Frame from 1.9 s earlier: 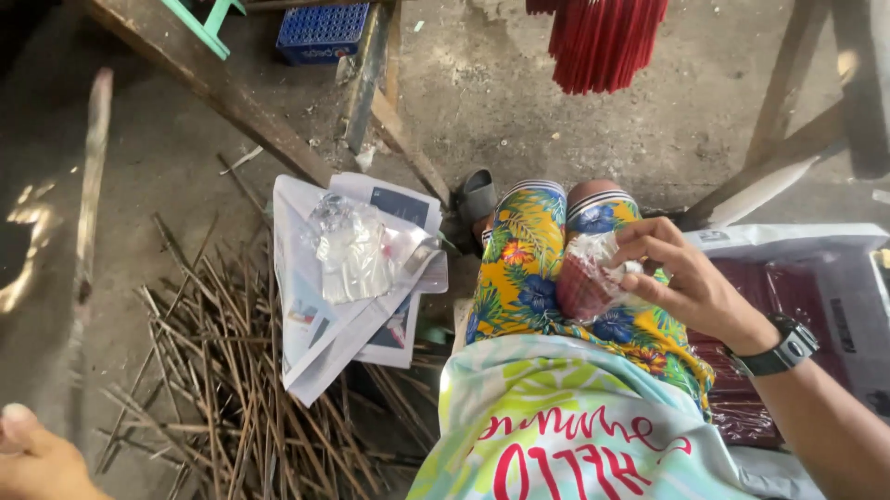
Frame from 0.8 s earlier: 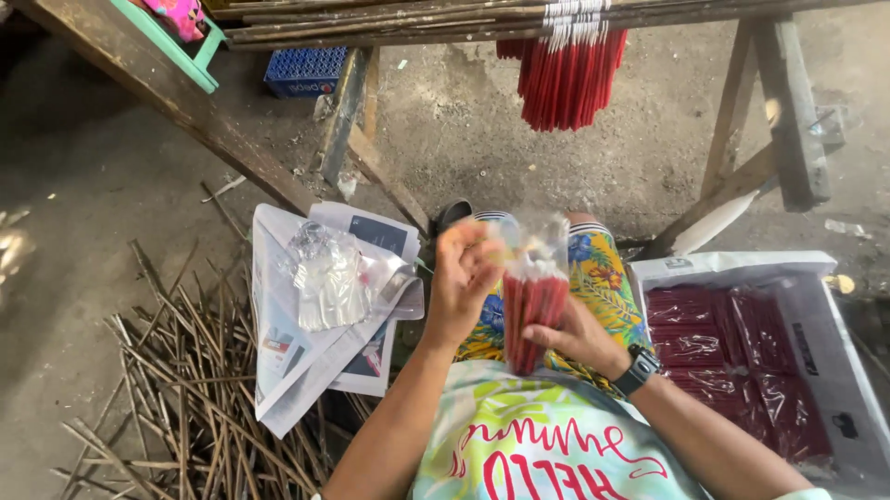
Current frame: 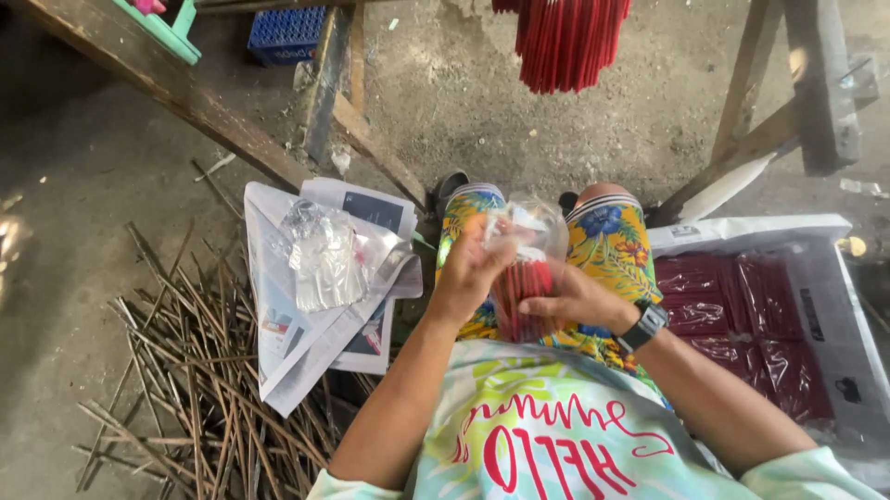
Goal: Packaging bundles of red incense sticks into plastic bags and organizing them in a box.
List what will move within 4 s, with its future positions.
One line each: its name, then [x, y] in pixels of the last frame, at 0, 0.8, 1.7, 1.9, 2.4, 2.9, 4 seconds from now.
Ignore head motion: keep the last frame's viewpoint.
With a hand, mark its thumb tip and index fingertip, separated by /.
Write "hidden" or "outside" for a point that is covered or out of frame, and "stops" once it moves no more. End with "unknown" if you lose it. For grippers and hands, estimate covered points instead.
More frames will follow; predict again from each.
bagged bundle of red sticks: [526, 289] [562, 280] outside outside [773, 396] [744, 402] [724, 396]
left hand: [519, 260]/[505, 240] [548, 248]/[558, 242] [510, 254]/[503, 242] [520, 244]/[512, 233] [529, 241]/[520, 235] [525, 240]/[517, 233] [498, 160]/[490, 154]
right hand: [517, 324]/[521, 290] [539, 298]/[531, 269] outside outside [754, 428]/[744, 396] [681, 402]/[667, 400] [703, 399]/[706, 403]

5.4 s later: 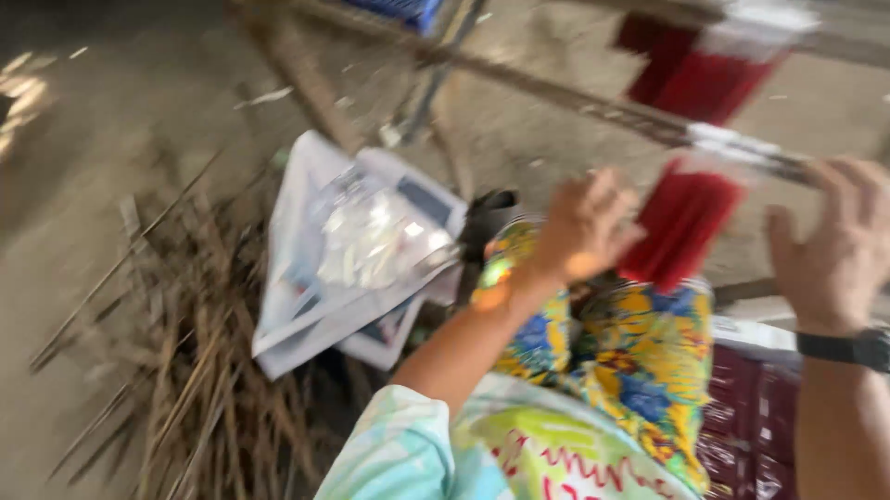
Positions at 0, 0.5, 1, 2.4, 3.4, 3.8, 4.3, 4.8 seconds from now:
bundle of red sticks with white loops: [684, 219] hidden hidden [816, 167] [816, 167] [816, 167] [755, 141] [765, 122]
clear plastic bag: hidden [380, 228] [392, 234] [630, 280] [668, 260] [695, 283] [680, 279] [655, 280]
long wooden rod: [598, 111] hidden hidden [660, 122] stops
long wooden rod: [598, 106] hidden hidden [647, 107] stops
left hand: [632, 230]/[632, 193] [372, 248]/[367, 240] [427, 218]/[422, 221] [701, 345]/[682, 331] [702, 352]/[680, 304] [678, 262]/[669, 244] [712, 159]/[690, 139] [742, 152]/[731, 131]

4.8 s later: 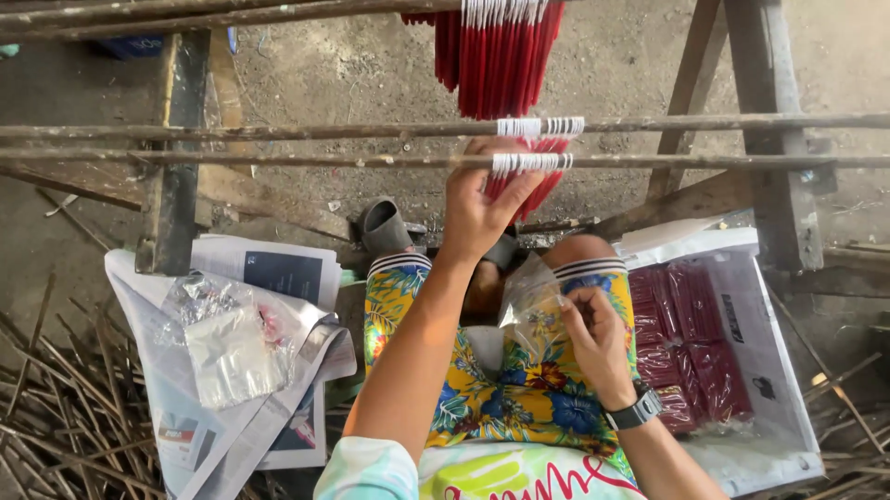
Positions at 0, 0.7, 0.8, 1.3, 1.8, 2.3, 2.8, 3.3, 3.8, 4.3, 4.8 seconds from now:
bundle of red sticks with white loops: [526, 187] [508, 226] [511, 234] [500, 230] [488, 220] [491, 210] [491, 210] [493, 201] [498, 205] [507, 205] [516, 191]
bundle of red sticks with white loops: [542, 143] [542, 143] [542, 143] [542, 143] [542, 143] [542, 143] [542, 143] [542, 143] [542, 143] [500, 142] [467, 225]
clear plastic bag: [531, 299] [526, 296] [527, 292] [499, 297] [498, 295] [495, 284] [499, 263] [502, 270] [502, 262] [508, 265] [513, 235]
left hand: [542, 174]/[523, 150] [534, 242]/[535, 231] [530, 255]/[535, 236] [533, 235]/[529, 216] [519, 214]/[514, 198] [467, 236]/[494, 224] [468, 246]/[475, 247] [487, 254]/[494, 257] [483, 186]/[468, 144] [541, 153]/[531, 149] [494, 195]/[495, 191]
right hand: [566, 302]/[562, 306] [558, 281]/[557, 284] [548, 274]/[548, 278] [520, 281]/[519, 284] [526, 286]/[521, 282] [528, 272]/[525, 269] [536, 251]/[537, 236] [500, 270]/[503, 254] [504, 267]/[501, 263] [527, 268]/[523, 263] [516, 254]/[516, 251]

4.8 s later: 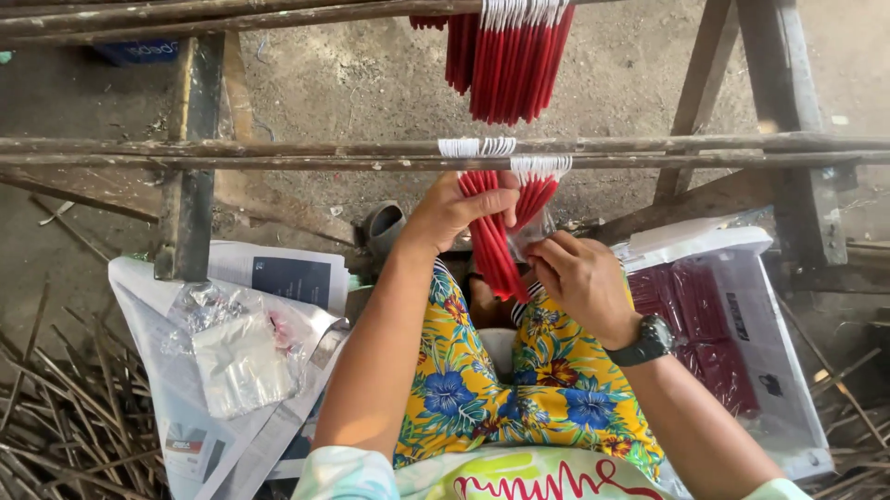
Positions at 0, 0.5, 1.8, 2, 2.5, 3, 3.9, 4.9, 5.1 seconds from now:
bundle of red sticks with white loops: [534, 194] [526, 200] [533, 199] [534, 199] [529, 200] [509, 224] outside outside outside
bundle of red sticks with white loops: [489, 229] [458, 221] [468, 193] [469, 193] [487, 198] [495, 210] outside outside outside
clear plastic bag: [528, 239] [514, 240] [509, 259] [513, 255] [497, 262] [503, 248] outside outside outside
long wooden rod: [445, 164] [445, 164] [445, 164] [445, 164] [445, 164] [431, 189] outside outside outside
long wooden rod: [438, 147] [438, 147] [438, 147] [438, 147] [438, 147] [424, 160] outside outside outside
left hand: [514, 199]/[514, 195] [489, 219]/[484, 207] [493, 172]/[477, 173] [502, 187]/[486, 188] [503, 238]/[477, 195] [381, 163]/[373, 139] outside outside outside
right hand: [532, 258]/[532, 255] [524, 257]/[516, 254] [525, 281]/[504, 259] [535, 265]/[530, 256] [513, 244]/[514, 248] [531, 213]/[528, 213] outside outside outside

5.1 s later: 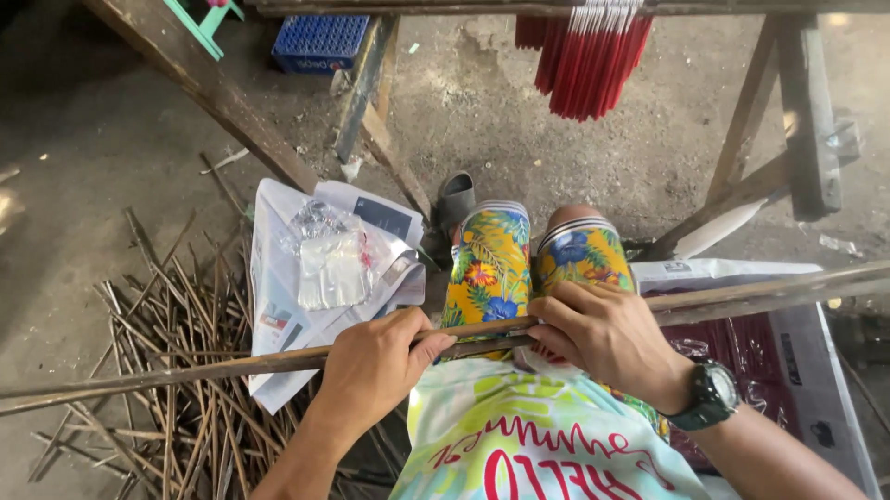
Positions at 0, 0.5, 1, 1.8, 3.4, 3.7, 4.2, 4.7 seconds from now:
bundle of red sticks with white loops: [545, 354] [554, 331] [537, 322] [554, 321] [559, 311] [557, 309] [573, 306] [520, 311]
bundle of red sticks with white loops: [540, 354] [546, 331] [530, 324] [548, 321] [552, 311] [551, 309] [567, 305] [511, 310]
clear plastic bag: [542, 358] [557, 334] [538, 325] [554, 324] [561, 311] [561, 309] [579, 304] [518, 296]
long wooden rod: [473, 347] [530, 306] [510, 327] [461, 339] hidden hidden hidden hidden
long wooden rod: [466, 331] [353, 314] [90, 309] hidden hidden hidden hidden hidden
left hand: [452, 336]/[420, 345] [304, 325]/[281, 332] outside [467, 356]/[447, 334] unknown
right hand: [530, 326]/[537, 316] [559, 293]/[560, 280] [551, 290]/[553, 287] [566, 286]/[544, 291] [582, 286]/[576, 283] [588, 283]/[566, 285] [626, 284]/[608, 249] [517, 330]/[516, 334]

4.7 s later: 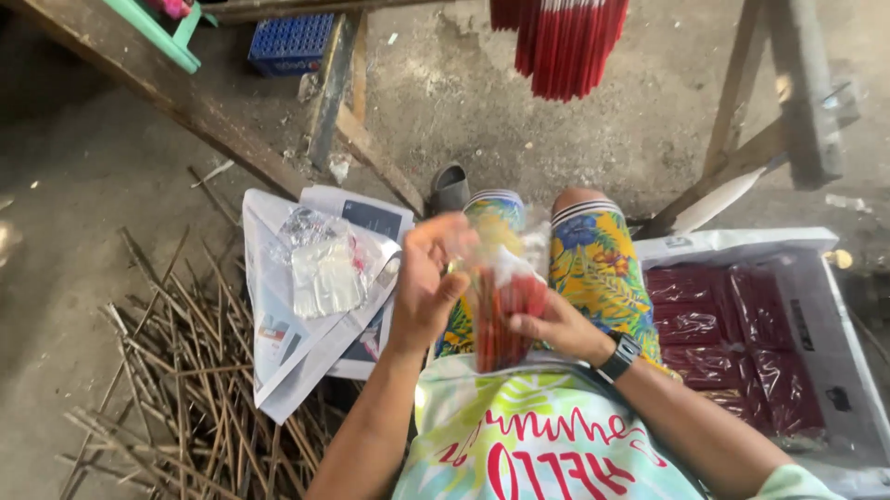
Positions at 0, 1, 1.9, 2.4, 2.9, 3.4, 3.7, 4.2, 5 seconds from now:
bundle of red sticks with white loops: [509, 314] [515, 312] [536, 303] [563, 291] outside outside outside [787, 418] [736, 311]
bundle of red sticks with white loops: [501, 314] [509, 312] [529, 303] [560, 290] outside outside outside [790, 416] [737, 310]
clear plastic bag: [506, 299] [509, 300] [538, 290] [570, 280] outside outside outside [812, 436] [742, 321]
left hand: [464, 279]/[450, 245] [508, 282]/[498, 240] [509, 264]/[525, 250] [542, 255]/[562, 250] [545, 272]/[536, 256] [553, 257]/[545, 247] [552, 261]/[543, 253] stops
right hand: [508, 335]/[508, 338] [518, 297]/[513, 298] [537, 306]/[531, 292] [546, 304]/[547, 280] outside outside outside [823, 437]/[818, 434] [743, 347]/[734, 343]

